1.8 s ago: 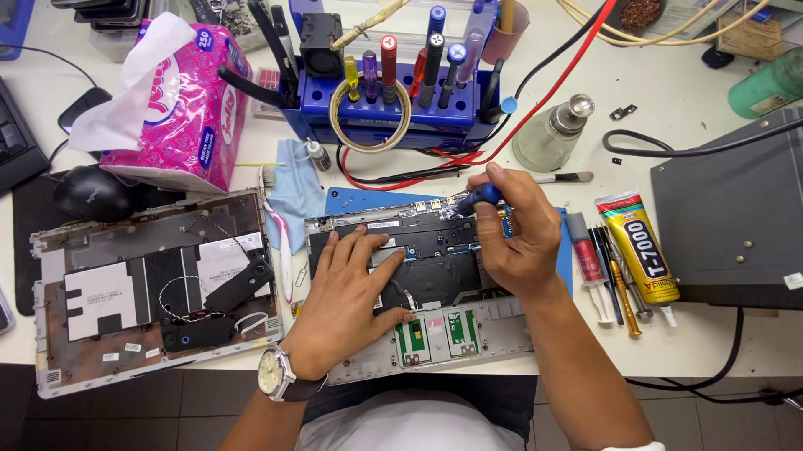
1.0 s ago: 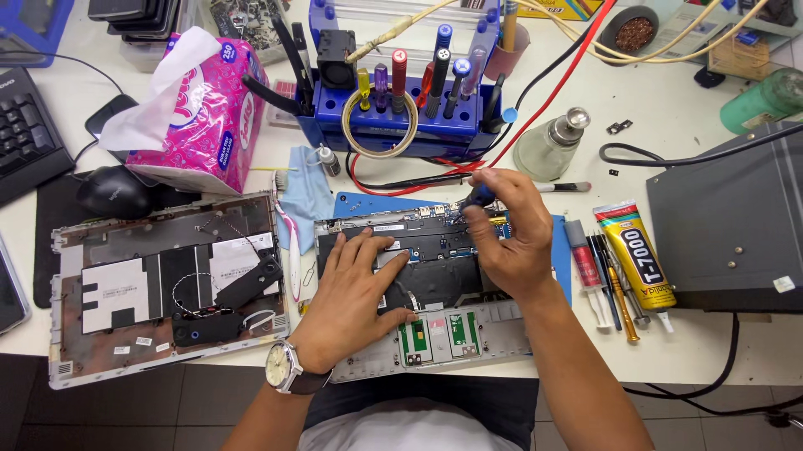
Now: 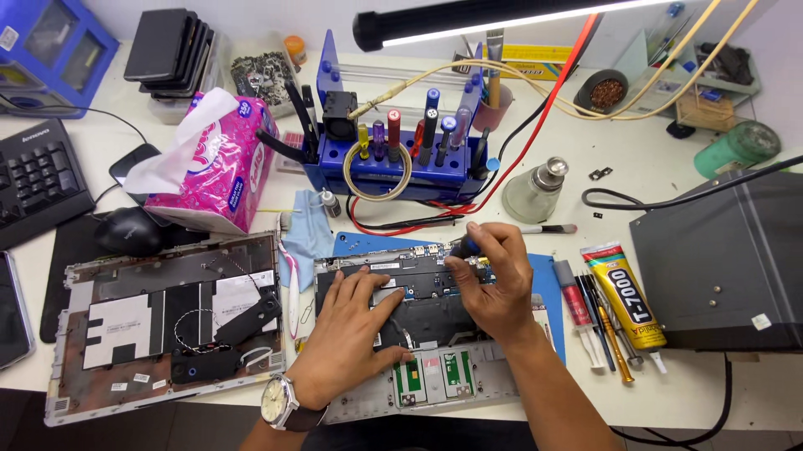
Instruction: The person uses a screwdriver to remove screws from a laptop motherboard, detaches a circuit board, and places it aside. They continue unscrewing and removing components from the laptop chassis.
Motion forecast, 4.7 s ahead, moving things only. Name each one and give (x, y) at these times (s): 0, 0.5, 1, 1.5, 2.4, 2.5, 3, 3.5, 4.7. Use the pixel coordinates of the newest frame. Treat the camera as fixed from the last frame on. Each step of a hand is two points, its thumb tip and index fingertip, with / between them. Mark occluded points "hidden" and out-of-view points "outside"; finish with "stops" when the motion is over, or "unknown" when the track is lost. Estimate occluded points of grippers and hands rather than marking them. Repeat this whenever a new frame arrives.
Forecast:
blue and black handled screwdriver: (463, 249) (470, 242) (471, 234) (466, 236) (464, 236) (471, 234) (474, 234) (507, 242) (604, 258)
left hand: (410, 353)/(403, 291) (410, 355)/(402, 292) (408, 352)/(401, 292) (408, 353)/(400, 292) (407, 355)/(400, 292) (410, 354)/(401, 291) (407, 354)/(399, 292) (434, 298)/(430, 269) (527, 267)/(519, 267)
right hand: (457, 257)/(471, 228) (455, 250)/(474, 218) (460, 245)/(477, 213) (461, 246)/(479, 208) (454, 248)/(469, 206) (455, 245)/(478, 206) (462, 244)/(482, 207) (497, 247)/(536, 205) (600, 258)/(655, 242)

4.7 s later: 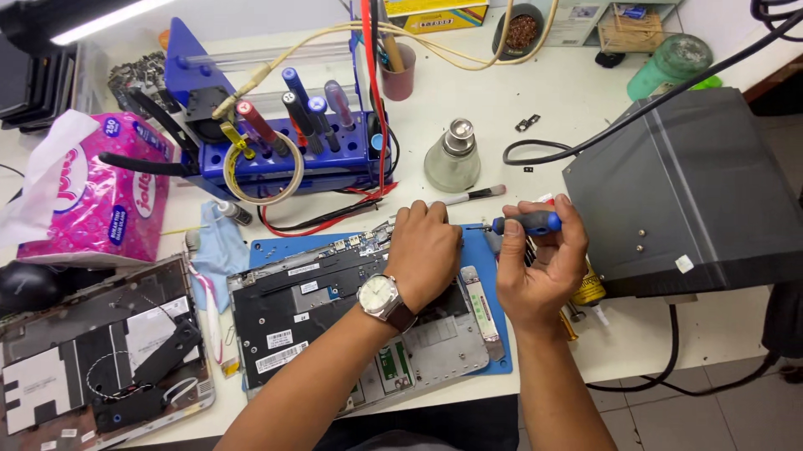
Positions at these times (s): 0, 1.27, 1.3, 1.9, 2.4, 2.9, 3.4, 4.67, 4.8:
blue and black handled screwdriver: (514, 224) (470, 240) (454, 243) (327, 230) (324, 231) (306, 244) (284, 227) (283, 233) (288, 232)
left hand: (458, 240)/(451, 241) (392, 344)/(383, 284) (385, 350)/(376, 290) (341, 350)/(319, 298) (338, 347)/(318, 292) (339, 349)/(318, 292) (337, 351)/(314, 294) (333, 349)/(309, 297) (331, 346)/(305, 292)
right hand: (512, 224)/(561, 198) (473, 237)/(515, 211) (461, 240)/(503, 213) (326, 235)/(335, 196) (326, 232)/(333, 198) (309, 245)/(302, 218) (274, 243)/(263, 203) (283, 234)/(261, 203) (278, 242)/(266, 210)

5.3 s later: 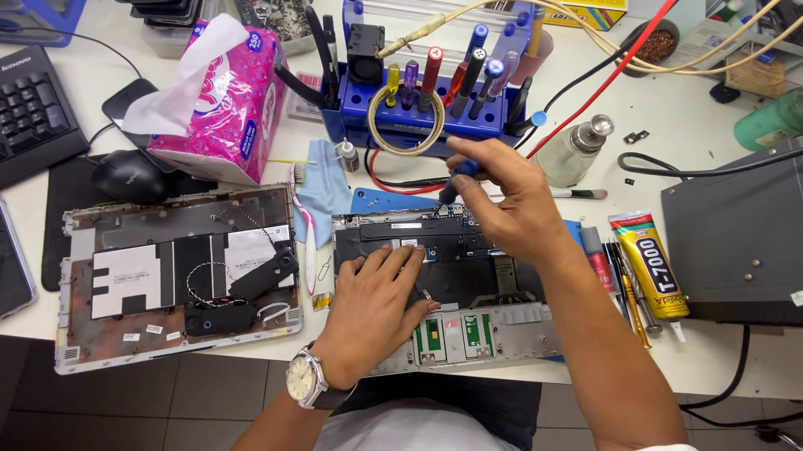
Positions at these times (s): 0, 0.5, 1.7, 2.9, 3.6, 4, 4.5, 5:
left hand: (436, 302)/(421, 250) (436, 303)/(422, 252) (430, 278)/(426, 229) (434, 279)/(419, 230) (434, 278)/(420, 229) (426, 225)/(424, 203) (436, 219)/(435, 217) (439, 218)/(436, 212)
right hand: (453, 177)/(447, 144) (458, 188)/(443, 162) (459, 193)/(462, 155) (444, 194)/(451, 150) (433, 197)/(434, 162) (456, 178)/(448, 142) (439, 189)/(438, 155) (442, 174)/(435, 137)

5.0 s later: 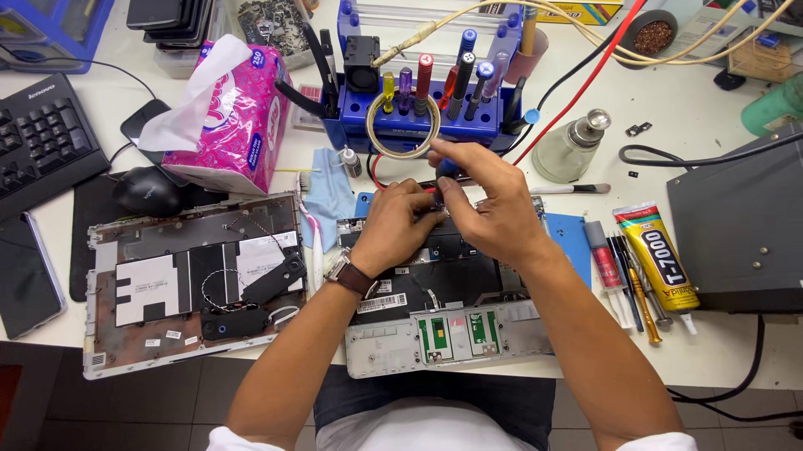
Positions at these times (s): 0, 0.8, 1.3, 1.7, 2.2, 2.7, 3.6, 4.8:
blue and black handled screwdriver: (444, 178) (447, 181) (458, 179) (492, 183) (498, 184) (499, 190) (499, 194) (519, 193)
left hand: (441, 219)/(437, 213) (431, 239)/(427, 214) (437, 241)/(431, 216) (441, 240)/(429, 214) (423, 225)/(421, 221) (421, 220)/(416, 224) (419, 216)/(412, 219) (423, 219)/(417, 215)
right hand: (436, 175)/(426, 140) (435, 185)/(436, 138) (454, 184)/(457, 139) (495, 181)/(516, 143) (502, 182)/(525, 148) (503, 188)/(527, 154) (514, 183)/(535, 155) (544, 172)/(563, 149)

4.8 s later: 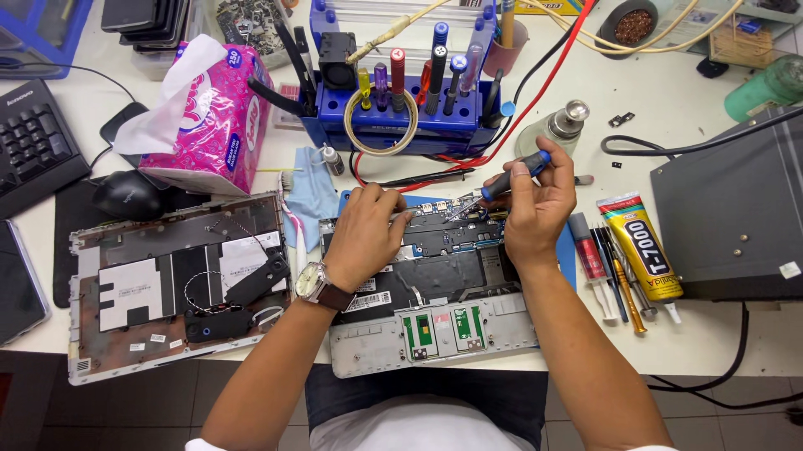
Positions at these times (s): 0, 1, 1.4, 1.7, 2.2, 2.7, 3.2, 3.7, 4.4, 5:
blue and black handled screwdriver: (499, 187) (455, 182) (457, 181) (455, 182) (442, 187) (424, 181) (418, 180) (415, 182) (420, 178) (423, 179)
left hand: (406, 216)/(399, 212) (422, 240)/(400, 216) (430, 241)/(407, 212) stops
right hand: (522, 165)/(541, 142) (456, 182)/(486, 142) (458, 179)/(488, 138) (457, 178)/(487, 139) (441, 186)/(464, 142) (403, 183)/(415, 154) (406, 182)/(400, 150) (405, 187)/(396, 155) (416, 178)/(404, 153) (422, 181)/(410, 140)

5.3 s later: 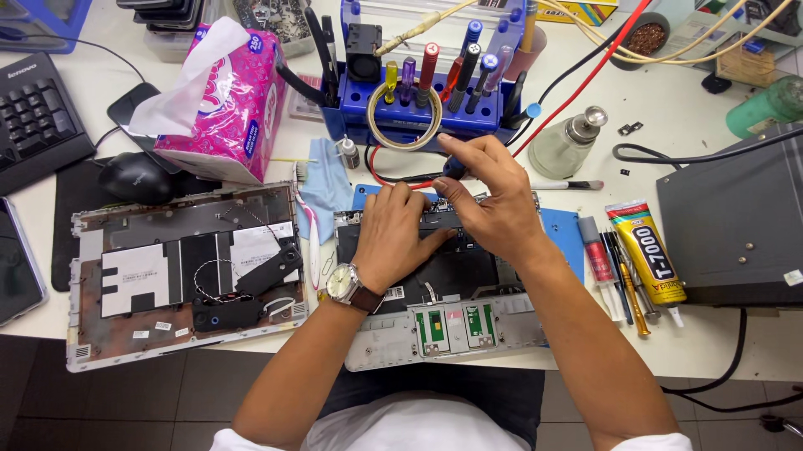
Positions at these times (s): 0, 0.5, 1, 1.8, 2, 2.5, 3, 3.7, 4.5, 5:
blue and black handled screwdriver: (452, 173) (451, 171) (454, 169) (463, 176) (461, 172) (456, 170) (467, 173) (501, 176) (511, 176) (510, 176)
left hand: (450, 237)/(425, 211) (452, 232)/(424, 209) (450, 230)/(423, 210) (449, 232)/(428, 206) (448, 227)/(430, 210) (441, 220)/(430, 209) (429, 216)/(429, 209) (430, 205)/(429, 210) (431, 210)/(425, 215) (433, 203)/(426, 212)
right hand: (439, 177)/(439, 135) (438, 177)/(439, 137) (447, 172)/(445, 136) (459, 168)/(453, 132) (450, 173)/(443, 129) (445, 176)/(445, 128) (466, 177)/(462, 132) (506, 175)/(529, 138) (515, 176)/(541, 141) (515, 176)/(542, 141)

